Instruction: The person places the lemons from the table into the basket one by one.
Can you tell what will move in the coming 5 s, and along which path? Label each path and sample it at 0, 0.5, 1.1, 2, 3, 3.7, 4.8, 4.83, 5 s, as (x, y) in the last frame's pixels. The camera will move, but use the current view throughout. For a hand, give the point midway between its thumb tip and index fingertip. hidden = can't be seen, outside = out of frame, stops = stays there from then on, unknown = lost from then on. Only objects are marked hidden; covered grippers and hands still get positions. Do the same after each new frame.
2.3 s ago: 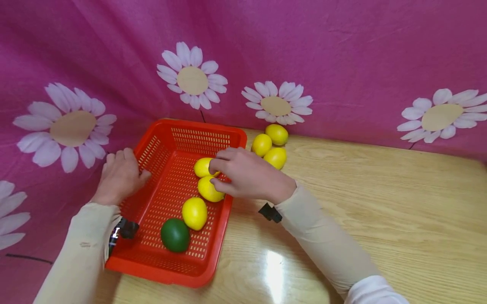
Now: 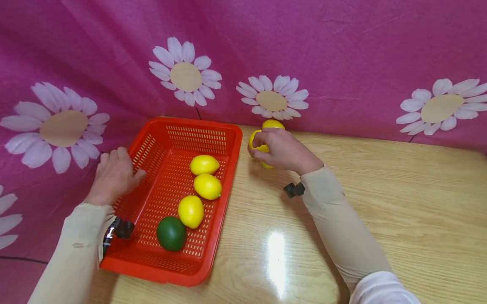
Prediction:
right hand: (256, 152) (258, 154) (260, 157) (262, 165) (263, 175) (265, 173) (261, 169) stops

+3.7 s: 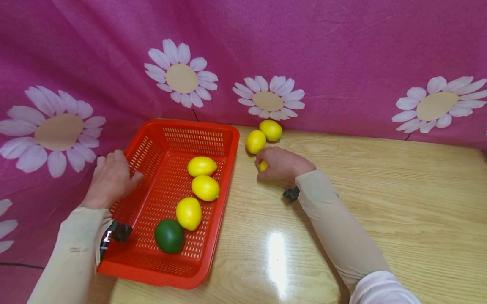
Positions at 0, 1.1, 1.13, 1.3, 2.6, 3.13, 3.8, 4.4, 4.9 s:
yellow lemon: (269, 164) (268, 162) (268, 162) (268, 161) (260, 158) (253, 158) (242, 163) (223, 174) (200, 185)
right hand: (263, 173) (259, 169) (258, 169) (258, 169) (251, 164) (245, 163) (233, 168) (216, 177) (195, 191)

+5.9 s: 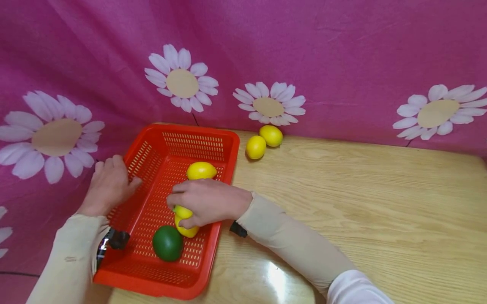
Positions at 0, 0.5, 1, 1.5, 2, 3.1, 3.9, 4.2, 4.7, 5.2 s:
yellow lemon: (186, 207) (190, 209) (193, 209) (194, 210) (194, 212) (196, 220) (199, 225) stops
yellow lemon: (187, 222) (187, 222) (187, 222) (187, 222) (183, 224) (175, 223) stops
dark green lime: (167, 243) (167, 243) (167, 243) (167, 243) (163, 245) (157, 249) stops
right hand: (183, 215) (186, 220) (188, 219) (187, 220) (186, 222) (191, 226) (192, 224) (190, 221) (188, 217) (187, 215)

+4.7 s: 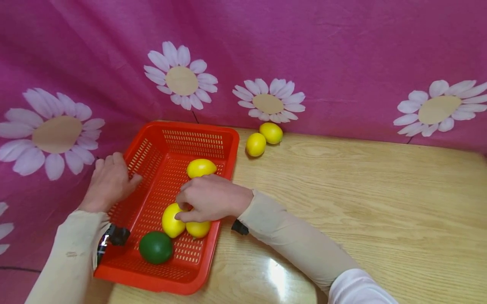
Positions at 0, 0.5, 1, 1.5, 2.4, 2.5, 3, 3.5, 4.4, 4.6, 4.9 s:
right hand: (187, 214) (186, 212) (186, 207) (187, 201) (211, 168) (214, 166) (227, 156) (238, 145) (246, 140) stops

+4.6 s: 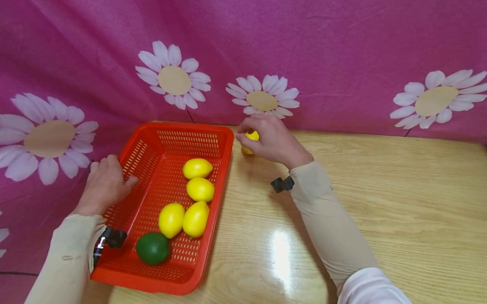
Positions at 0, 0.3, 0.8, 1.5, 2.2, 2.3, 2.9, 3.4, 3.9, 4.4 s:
right hand: (241, 138) (243, 137) (244, 138) (244, 141) (245, 143) (245, 143) (246, 146) stops

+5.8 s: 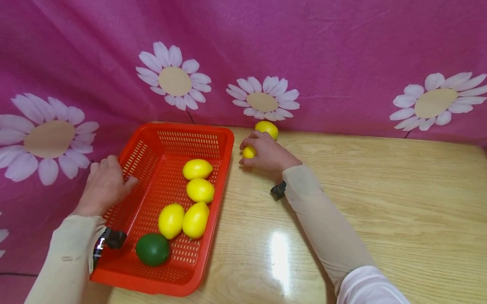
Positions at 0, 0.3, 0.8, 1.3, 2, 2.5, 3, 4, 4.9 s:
yellow lemon: (251, 152) (250, 152) (249, 154) (249, 157) (249, 157) (250, 156) (249, 153) (251, 146) (244, 139)
right hand: (243, 158) (243, 157) (242, 160) (242, 165) (242, 164) (243, 163) (242, 160) (244, 152) (236, 146)

